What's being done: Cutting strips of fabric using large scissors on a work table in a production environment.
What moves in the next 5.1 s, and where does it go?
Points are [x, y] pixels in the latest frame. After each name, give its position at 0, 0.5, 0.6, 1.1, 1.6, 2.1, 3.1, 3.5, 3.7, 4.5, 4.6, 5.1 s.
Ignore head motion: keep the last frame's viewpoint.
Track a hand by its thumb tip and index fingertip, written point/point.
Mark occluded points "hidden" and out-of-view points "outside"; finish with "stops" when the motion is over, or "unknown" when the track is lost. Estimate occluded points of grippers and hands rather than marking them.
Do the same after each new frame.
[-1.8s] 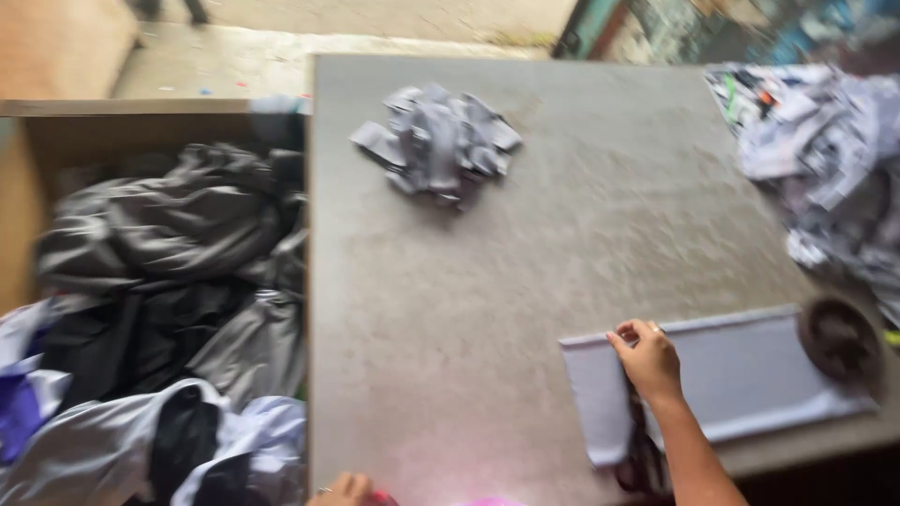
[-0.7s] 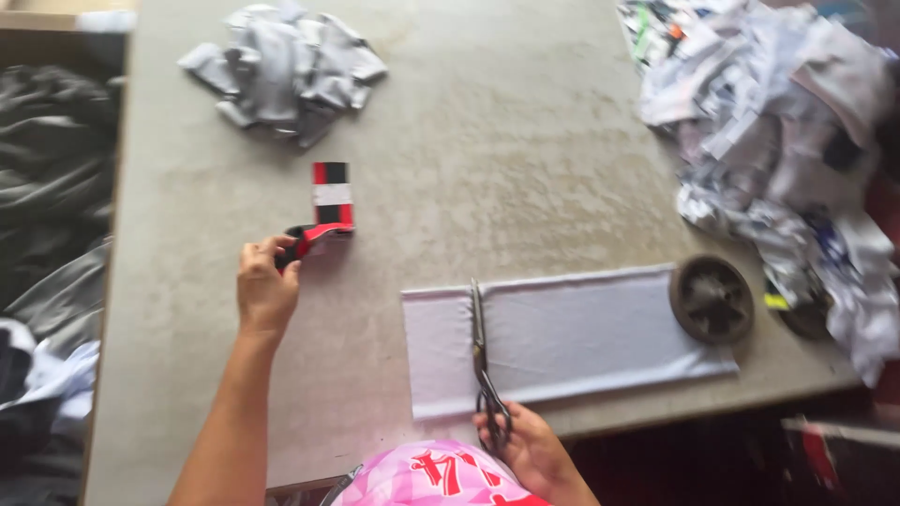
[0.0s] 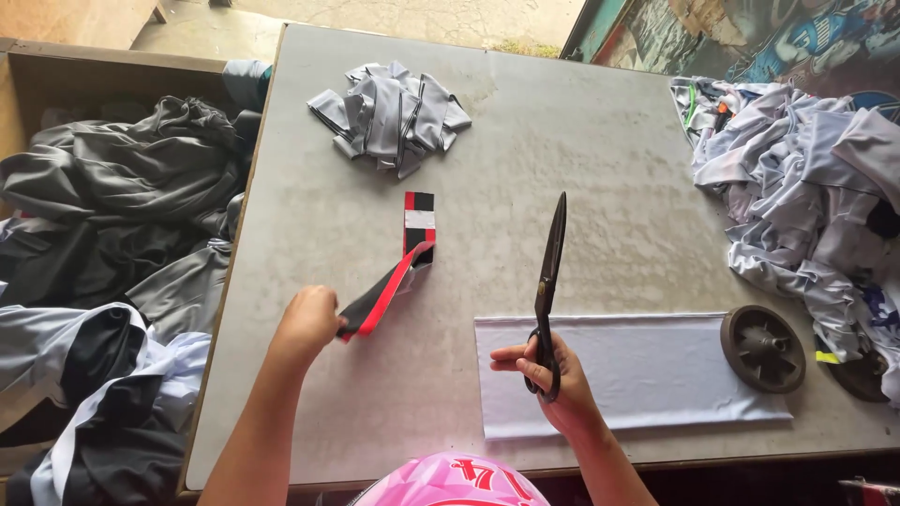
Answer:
large black scissors: [546, 295] [449, 252] [460, 265] [559, 408] [541, 414] [535, 402] [528, 398] [534, 406] [570, 471] [521, 490] [520, 489] [522, 483]
black and red fabric band: [405, 267] [416, 346] [417, 339] [483, 333] [488, 343] [488, 335] [485, 301] stops
left hand: [341, 320]/[331, 317] [433, 339]/[439, 334] [430, 310]/[434, 307] [481, 289]/[501, 270] [491, 298]/[500, 297] [486, 301]/[492, 291] [503, 384]/[495, 328] [497, 435]/[492, 357] stops
right hand: [517, 363]/[528, 358] [429, 331]/[437, 320] [436, 341]/[445, 333] [515, 464]/[532, 466] [509, 468]/[523, 468] [506, 457]/[519, 457] [501, 451]/[518, 453] [512, 466]/[520, 462] outside outside outside outside

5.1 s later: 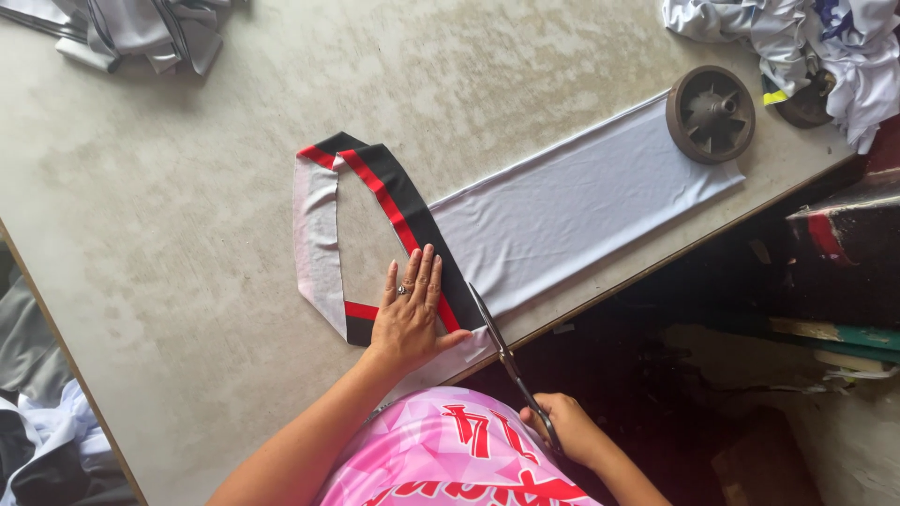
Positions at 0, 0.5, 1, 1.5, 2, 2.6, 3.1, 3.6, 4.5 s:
large black scissors: [508, 358] [499, 340] [486, 318] [469, 292] [462, 275] [487, 227] [471, 255] [542, 244] [519, 271]
black and red fabric band: [398, 201] [398, 201] [398, 201] [398, 201] [398, 201] [391, 215] [411, 207] [455, 217] [447, 199]
short white fabric strip: hidden hidden hidden hidden hidden [475, 370] [440, 311] stops
left hand: [473, 333]/[438, 259] [474, 332]/[436, 258] [473, 336]/[435, 258] [452, 291]/[410, 220] [455, 294]/[412, 222] [404, 238]/[371, 210] [385, 161]/[391, 136] [457, 183]/[468, 148] [432, 186]/[427, 138]
right hand: [523, 412]/[533, 426] [504, 392]/[530, 409] [488, 360]/[527, 380] [473, 332]/[494, 353] [469, 313]/[485, 338] [478, 285]/[489, 287] [464, 318]/[465, 305] [514, 292]/[522, 276] [513, 325]/[522, 327]

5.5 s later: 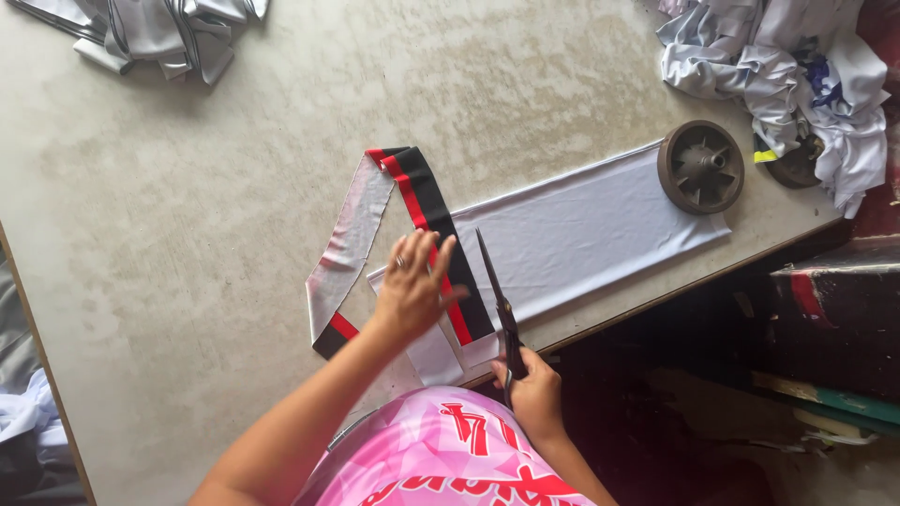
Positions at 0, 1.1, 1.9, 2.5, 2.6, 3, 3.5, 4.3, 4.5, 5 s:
large black scissors: [503, 309] [512, 378] [507, 351] [496, 327] [496, 322] [485, 300] [480, 286] [482, 279] [482, 280] [522, 282]
left hand: [464, 286]/[448, 239] [481, 338]/[456, 261] [481, 338]/[456, 261] [478, 315]/[450, 239] [474, 298]/[444, 225] [472, 294]/[441, 222] [473, 298]/[441, 223] [473, 297]/[442, 223] [473, 298]/[442, 222] [411, 224]/[390, 215]
right hand: [494, 365]/[501, 364] [519, 429]/[541, 446] [509, 397]/[535, 419] [499, 370]/[525, 394] [499, 369]/[522, 391] [486, 342]/[513, 368] [477, 316]/[499, 347] [482, 307]/[502, 342] [481, 308]/[504, 342] [526, 327]/[521, 313]

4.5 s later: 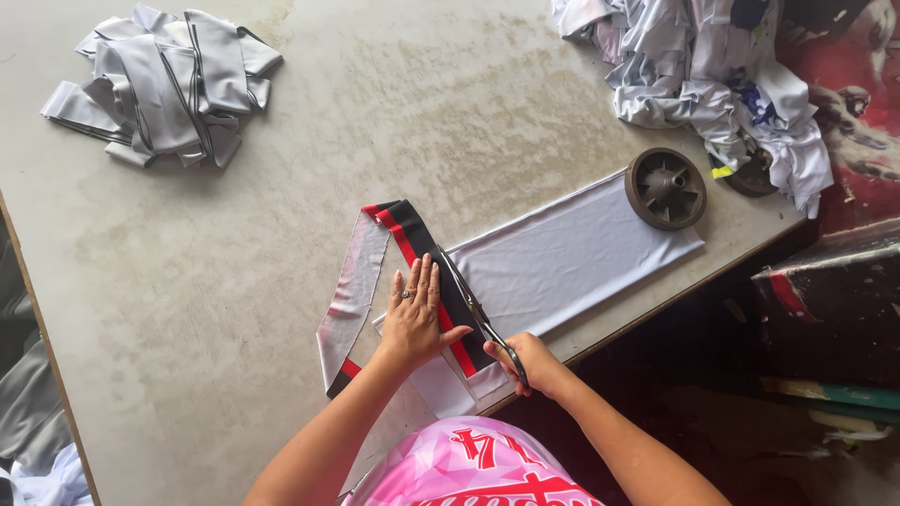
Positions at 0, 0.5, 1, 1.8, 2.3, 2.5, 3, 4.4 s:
large black scissors: [480, 316] [516, 313] [493, 282] [524, 321] [526, 321] [525, 322] [533, 327] [550, 393]
black and red fabric band: [413, 239] [412, 265] [461, 279] [463, 253] [460, 251] [460, 248] [454, 238] [446, 232]
short white fabric strip: [437, 384] [421, 389] [415, 376] stops
short white fabric strip: hidden [478, 402] [446, 330] stops
left hand: [473, 334]/[436, 267] [408, 272]/[388, 266] [437, 246]/[435, 223] [448, 240]/[448, 211] [445, 238]/[447, 216] [444, 237]/[443, 227] [522, 347]/[490, 287] [521, 352]/[489, 289]
right hand: [481, 342]/[508, 373] [525, 356]/[519, 343] [484, 339]/[493, 339] [525, 375]/[532, 377] [523, 370]/[532, 377] [524, 373]/[533, 378] [529, 381]/[539, 379] [561, 442]/[589, 461]

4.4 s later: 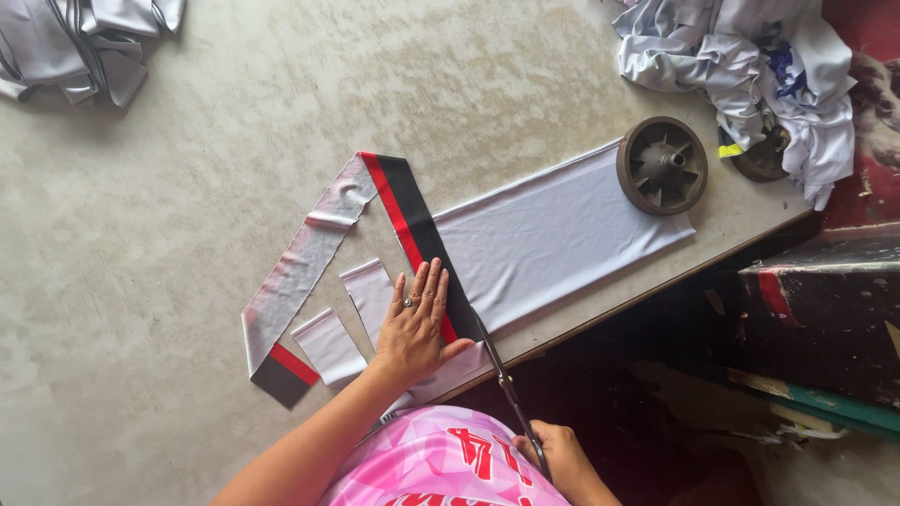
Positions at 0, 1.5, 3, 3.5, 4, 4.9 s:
large black scissors: [506, 382] [484, 321] [468, 291] [497, 251] [473, 260] [517, 290]
black and red fabric band: [408, 211] [408, 211] [408, 211] [407, 228] [428, 225] [453, 208]
short white fabric strip: [368, 298] [368, 298] [368, 298] [391, 344] [384, 329] [384, 329]
short white fabric strip: hidden hidden hidden [464, 383] [413, 280] [413, 280]
left hand: [476, 343]/[446, 273] [460, 295]/[422, 227] [458, 298]/[419, 230] [406, 235]/[376, 218] [409, 173]/[402, 154] [435, 188]/[437, 147]
right hand: [511, 436]/[537, 454] [494, 368]/[504, 385] [468, 325]/[497, 348] [478, 308]/[483, 304] [455, 322]/[459, 311] [512, 344]/[522, 347]

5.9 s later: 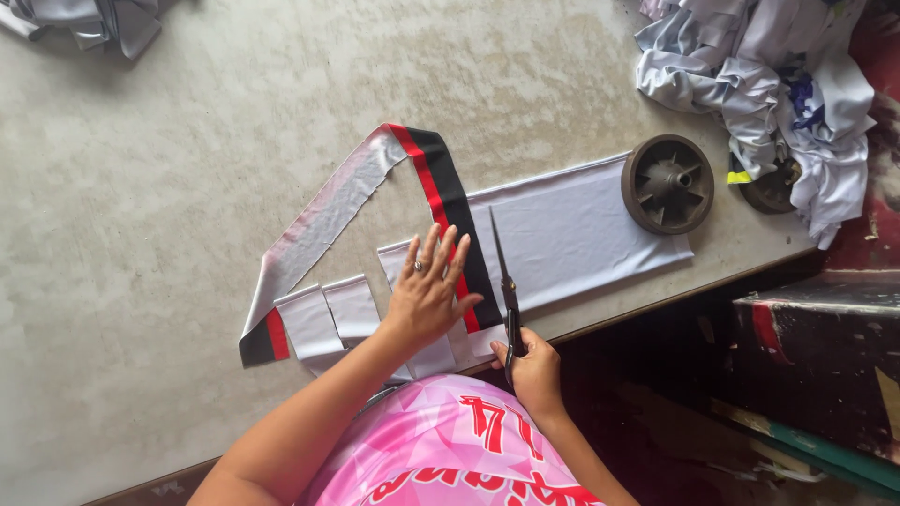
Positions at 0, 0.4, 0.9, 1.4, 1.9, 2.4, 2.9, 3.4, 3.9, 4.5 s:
large black scissors: [509, 291] [552, 389] [517, 371] [518, 368] [510, 339] [504, 316] [497, 294] [493, 283] [490, 269] [555, 253]
black and red fabric band: [444, 190] [438, 184] [438, 184] [438, 184] [438, 184] [438, 184] [438, 184] [438, 184] [438, 184] [443, 232]
left hand: [481, 295]/[466, 238] [494, 324]/[470, 252] [494, 326]/[470, 252] [495, 326]/[470, 251] [495, 327]/[471, 251] [495, 327]/[470, 249] [493, 328]/[471, 250] [481, 272]/[455, 201] [482, 276]/[454, 204] [433, 180]/[423, 184]
right hand: [495, 346]/[501, 342] [571, 445]/[564, 454] [523, 426]/[536, 440] [525, 421]/[535, 438] [511, 388]/[534, 411] [505, 361]/[529, 385] [497, 337]/[522, 364] [494, 319]/[505, 343] [489, 303]/[507, 336] [530, 289]/[531, 274]

